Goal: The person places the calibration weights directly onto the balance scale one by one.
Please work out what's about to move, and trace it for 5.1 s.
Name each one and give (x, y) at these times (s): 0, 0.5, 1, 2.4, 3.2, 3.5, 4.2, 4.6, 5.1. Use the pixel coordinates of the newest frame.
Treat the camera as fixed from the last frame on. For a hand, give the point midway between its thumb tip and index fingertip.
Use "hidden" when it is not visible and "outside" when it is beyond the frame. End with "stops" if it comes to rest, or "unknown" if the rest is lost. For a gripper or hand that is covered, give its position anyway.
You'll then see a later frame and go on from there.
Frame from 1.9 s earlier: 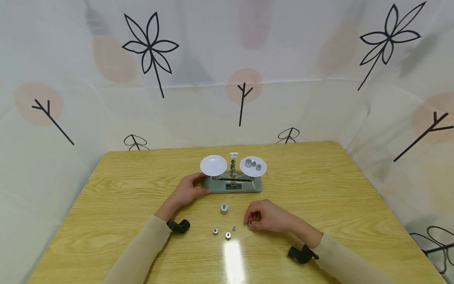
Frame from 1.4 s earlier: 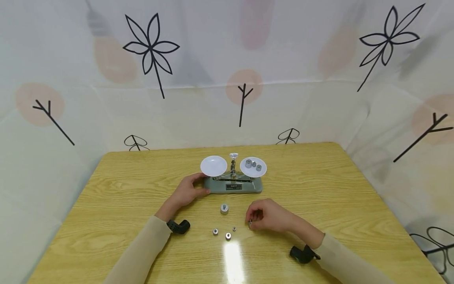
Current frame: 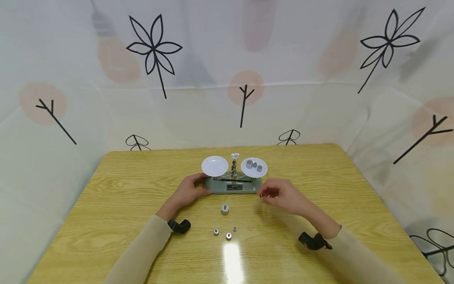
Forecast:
small steel calibration weight: (261, 198) (262, 184) (259, 173) (251, 169) stops
right hand: (266, 200) (268, 186) (265, 174) (262, 168) (278, 168) (274, 174) (262, 181) stops

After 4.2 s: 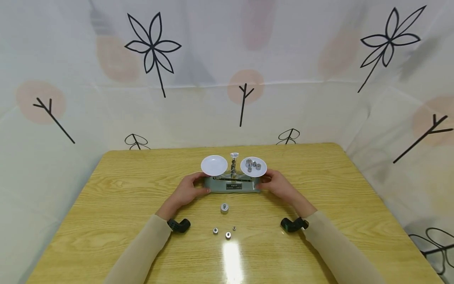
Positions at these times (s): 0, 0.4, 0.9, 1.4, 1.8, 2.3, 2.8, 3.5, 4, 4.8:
left hand: (216, 183) (217, 183) (217, 183) (216, 180) (211, 182) (209, 198) (216, 221) (222, 234) stops

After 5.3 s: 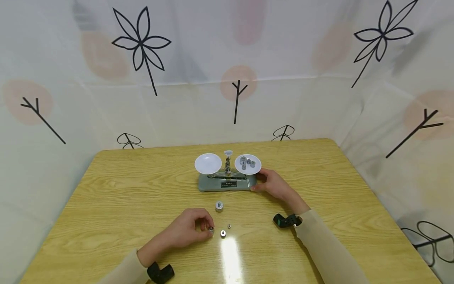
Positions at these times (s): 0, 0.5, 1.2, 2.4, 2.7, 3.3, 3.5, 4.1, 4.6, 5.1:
small steel calibration weight: (211, 230) (206, 221) (196, 196) (191, 167) (194, 162) (203, 157) (206, 157) (209, 160) stops
left hand: (219, 232) (214, 224) (204, 199) (199, 169) (200, 164) (211, 159) (213, 159) (215, 161) (214, 160) (211, 160)

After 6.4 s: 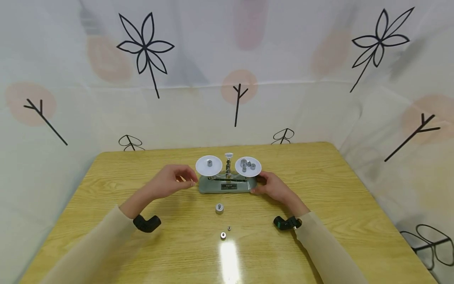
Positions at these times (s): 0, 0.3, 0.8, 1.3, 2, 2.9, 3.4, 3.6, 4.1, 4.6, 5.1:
large steel calibration weight: (219, 208) (219, 208) (219, 208) (219, 208) (219, 208) (220, 208) (219, 208) (218, 207) (215, 205) (206, 199) (196, 188)
left hand: (202, 184) (207, 190) (216, 197) (221, 204) (228, 210) (228, 211) (227, 211) (226, 210) (223, 208) (214, 202) (205, 191)

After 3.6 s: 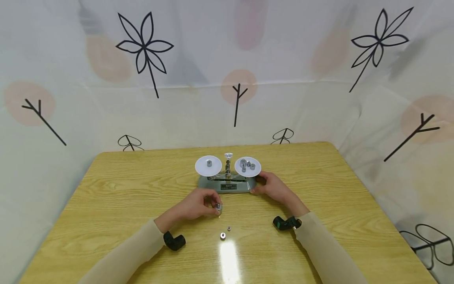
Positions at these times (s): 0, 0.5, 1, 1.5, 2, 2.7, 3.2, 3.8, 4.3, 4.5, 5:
large steel calibration weight: (218, 207) (214, 205) (206, 199) (196, 188) (191, 177) (193, 165) (201, 164) (205, 165) stops
left hand: (226, 211) (223, 208) (214, 202) (204, 191) (198, 179) (201, 168) (209, 167) (214, 168) stops

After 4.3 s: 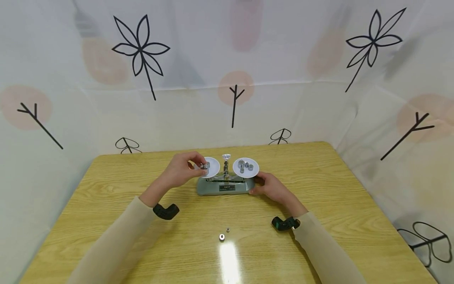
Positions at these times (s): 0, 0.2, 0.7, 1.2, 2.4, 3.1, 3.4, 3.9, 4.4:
left hand: (212, 170) (212, 170) (212, 170) (212, 169) (205, 177) (212, 199) (217, 211) (227, 229) (231, 238)

